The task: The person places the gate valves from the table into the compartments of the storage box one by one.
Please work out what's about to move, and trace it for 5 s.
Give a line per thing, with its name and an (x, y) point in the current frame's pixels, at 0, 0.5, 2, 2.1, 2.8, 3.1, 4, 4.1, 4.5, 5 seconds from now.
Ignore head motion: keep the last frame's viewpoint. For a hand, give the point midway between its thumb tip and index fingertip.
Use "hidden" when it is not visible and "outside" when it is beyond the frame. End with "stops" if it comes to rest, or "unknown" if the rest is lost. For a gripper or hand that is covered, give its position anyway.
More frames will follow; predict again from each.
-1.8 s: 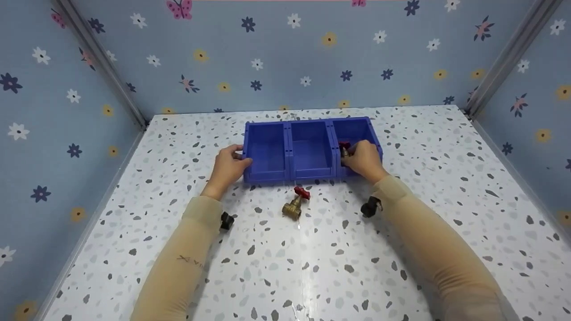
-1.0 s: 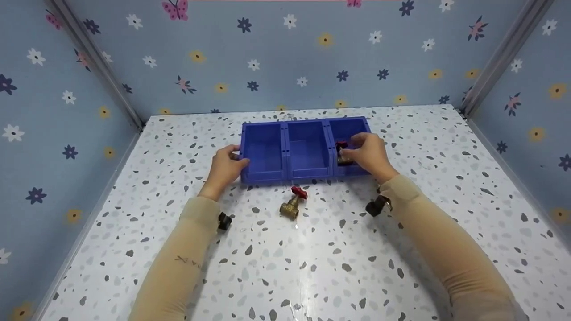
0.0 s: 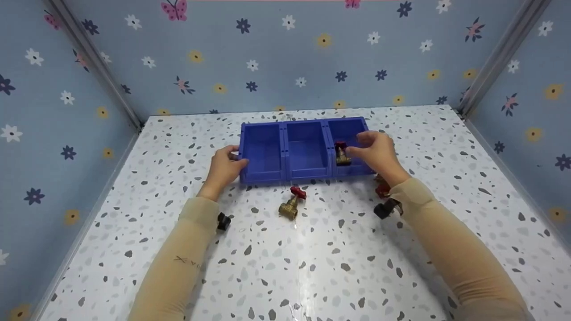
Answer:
right hand: (346, 139) (351, 141) (369, 160) (371, 161) (380, 170) (380, 173) (376, 179) (375, 181) (376, 186) (377, 191)

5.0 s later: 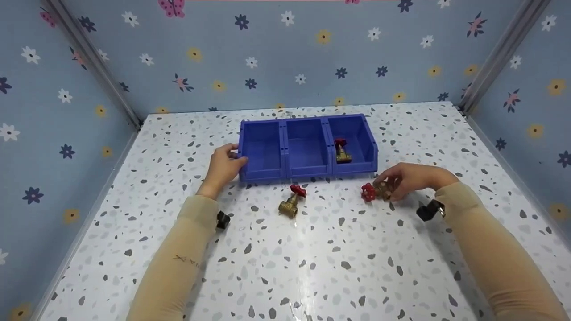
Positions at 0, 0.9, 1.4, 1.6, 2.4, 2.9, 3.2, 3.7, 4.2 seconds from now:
brass gate valve with red handwheel: (377, 191) (373, 191) (372, 191) (372, 191) (365, 188) (363, 183) (360, 180) (358, 173) (357, 167)
right hand: (377, 188) (371, 194) (372, 196) (372, 196) (365, 193) (361, 187) (359, 184) (356, 178) (354, 173)

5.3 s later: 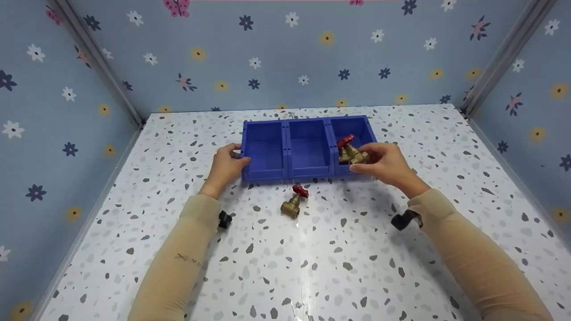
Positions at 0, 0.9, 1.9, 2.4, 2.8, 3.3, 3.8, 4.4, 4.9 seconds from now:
brass gate valve with red handwheel: (352, 151) (345, 145) (331, 140) (327, 137) (324, 134) (320, 131) (314, 128) (309, 125) (307, 130)
right hand: (347, 158) (337, 151) (321, 146) (317, 143) (313, 140) (309, 137) (303, 134) (299, 131) (295, 136)

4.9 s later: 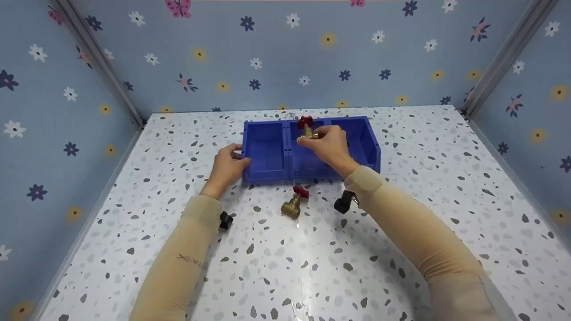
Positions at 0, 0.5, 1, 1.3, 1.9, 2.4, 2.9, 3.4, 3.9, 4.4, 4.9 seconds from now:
brass gate valve with red handwheel: (308, 130) (303, 131) (302, 137) (303, 140) (304, 141) (303, 145) (301, 149) (302, 153) stops
right hand: (296, 136) (292, 137) (291, 144) (291, 145) (291, 147) (291, 148) (292, 154) (295, 157) (295, 150) (304, 155) (303, 156)

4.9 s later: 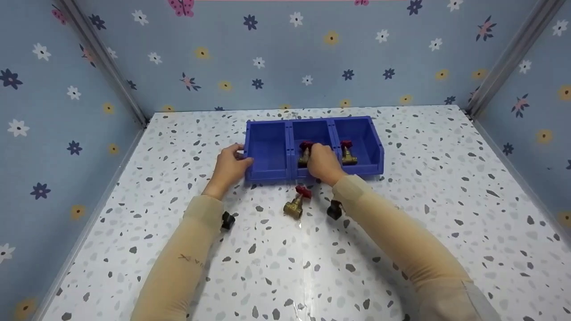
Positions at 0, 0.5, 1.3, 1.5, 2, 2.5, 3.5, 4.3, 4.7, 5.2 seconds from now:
left hand: (243, 149) (243, 149) (244, 149) (244, 149) (243, 147) (240, 145) (249, 151) (271, 169) (280, 180) (288, 200)
right hand: (306, 155) (300, 148) (316, 139) (322, 137) (334, 133) (350, 131) (368, 133) (367, 139) stops

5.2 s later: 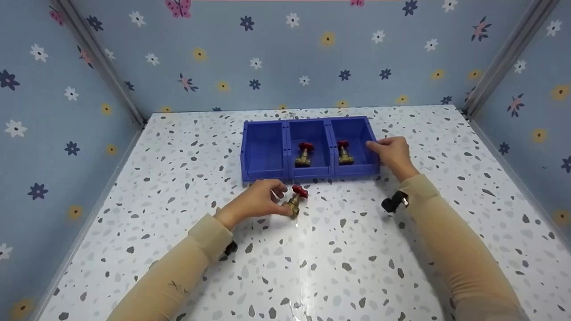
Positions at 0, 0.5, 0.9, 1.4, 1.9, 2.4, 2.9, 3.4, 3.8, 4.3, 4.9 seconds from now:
brass gate valve with red handwheel: (294, 202) (293, 202) (294, 201) (294, 201) (294, 201) (295, 200) (293, 198) (294, 194) (291, 189) (290, 181) (286, 172)
left hand: (284, 200) (288, 206) (289, 209) (289, 208) (288, 208) (288, 209) (288, 207) (289, 203) (288, 194) (287, 186) (283, 177)

